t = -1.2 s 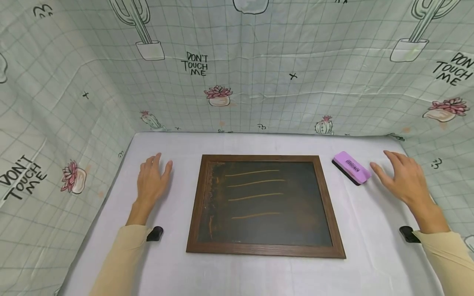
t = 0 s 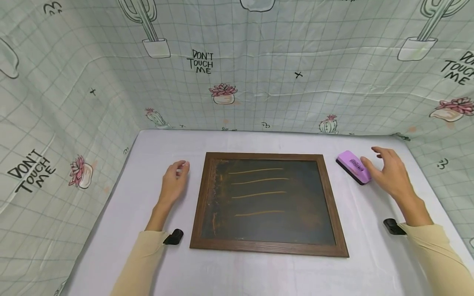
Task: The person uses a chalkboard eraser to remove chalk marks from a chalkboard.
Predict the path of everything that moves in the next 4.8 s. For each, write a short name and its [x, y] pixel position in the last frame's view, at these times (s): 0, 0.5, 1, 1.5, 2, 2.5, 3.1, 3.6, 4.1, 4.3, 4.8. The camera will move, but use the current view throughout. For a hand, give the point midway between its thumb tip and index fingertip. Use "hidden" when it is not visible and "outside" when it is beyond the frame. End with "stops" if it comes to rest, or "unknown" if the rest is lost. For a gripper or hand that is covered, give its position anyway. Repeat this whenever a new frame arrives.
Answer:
purple chalkboard eraser: [354, 167] [354, 167] [353, 165] [352, 165] [350, 163] [345, 159] [334, 157] [322, 158] [311, 161] [308, 163] [300, 168]
left hand: [190, 162] [197, 167] [203, 174] [206, 177] stops
right hand: [367, 153] [356, 155] [350, 159] [351, 164] [348, 161] [343, 159] [332, 157] [320, 158] [309, 161] [305, 163] [298, 168]

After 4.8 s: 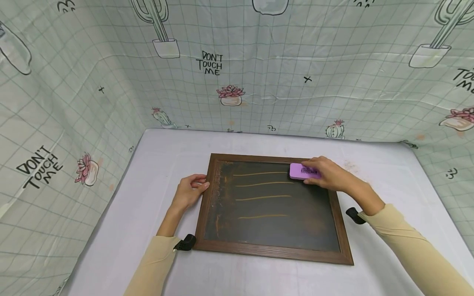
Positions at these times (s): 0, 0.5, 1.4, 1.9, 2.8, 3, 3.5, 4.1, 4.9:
purple chalkboard eraser: [306, 173] [304, 172] [293, 171] [285, 171] [273, 171] [270, 171] [260, 171] [247, 173] [248, 173]
right hand: [304, 172] [302, 173] [291, 172] [283, 171] [271, 171] [268, 171] [259, 172] [246, 174] [248, 175]

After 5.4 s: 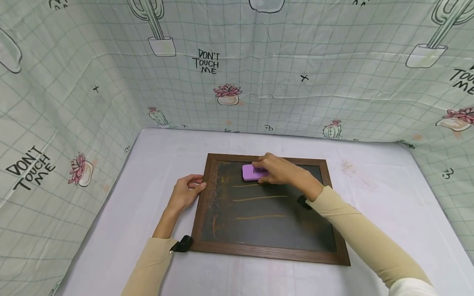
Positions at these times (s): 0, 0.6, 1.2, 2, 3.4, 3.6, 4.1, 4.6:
purple chalkboard eraser: [258, 172] [273, 171] [290, 171] [306, 174] [303, 182] [301, 182] [293, 181] [285, 180]
right hand: [257, 174] [272, 172] [289, 171] [304, 175] [301, 182] [298, 182] [291, 181] [284, 181]

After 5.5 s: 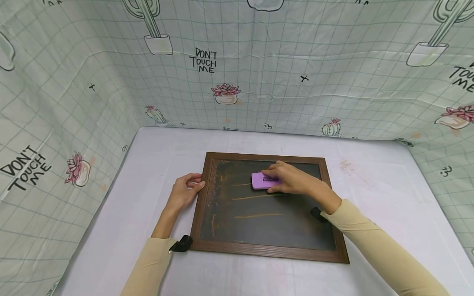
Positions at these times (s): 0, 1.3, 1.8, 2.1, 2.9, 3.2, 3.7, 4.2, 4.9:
purple chalkboard eraser: [267, 181] [241, 184] [245, 183] [252, 182] [271, 181] [279, 181] [292, 182] [301, 184] [308, 194]
right hand: [267, 181] [241, 185] [245, 184] [252, 182] [270, 181] [277, 181] [290, 182] [299, 184] [306, 194]

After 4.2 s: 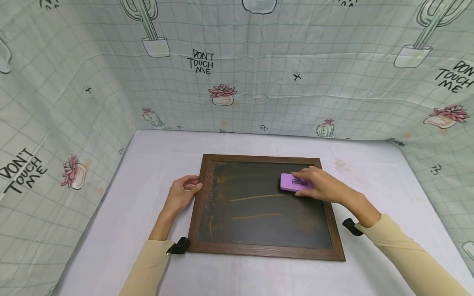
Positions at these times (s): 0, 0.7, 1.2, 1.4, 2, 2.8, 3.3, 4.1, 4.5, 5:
purple chalkboard eraser: [297, 183] [303, 193] [299, 193] [295, 194] [286, 193] [272, 193] [264, 193] [247, 199] [238, 201] [245, 199]
right hand: [295, 183] [301, 193] [296, 194] [293, 194] [284, 194] [271, 194] [263, 195] [247, 201] [239, 202] [245, 200]

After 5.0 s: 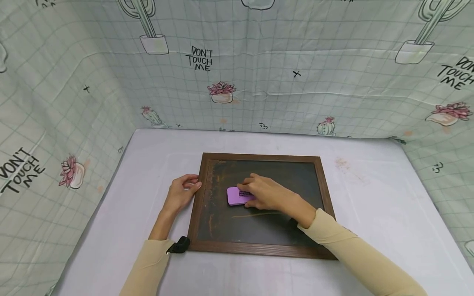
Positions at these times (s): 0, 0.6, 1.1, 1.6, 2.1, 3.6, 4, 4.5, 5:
purple chalkboard eraser: [244, 195] [259, 193] [274, 193] [286, 193] [295, 196] [304, 215] [300, 214] [292, 212] [284, 212]
right hand: [244, 196] [259, 194] [273, 193] [285, 193] [293, 196] [302, 214] [298, 213] [290, 212] [283, 211]

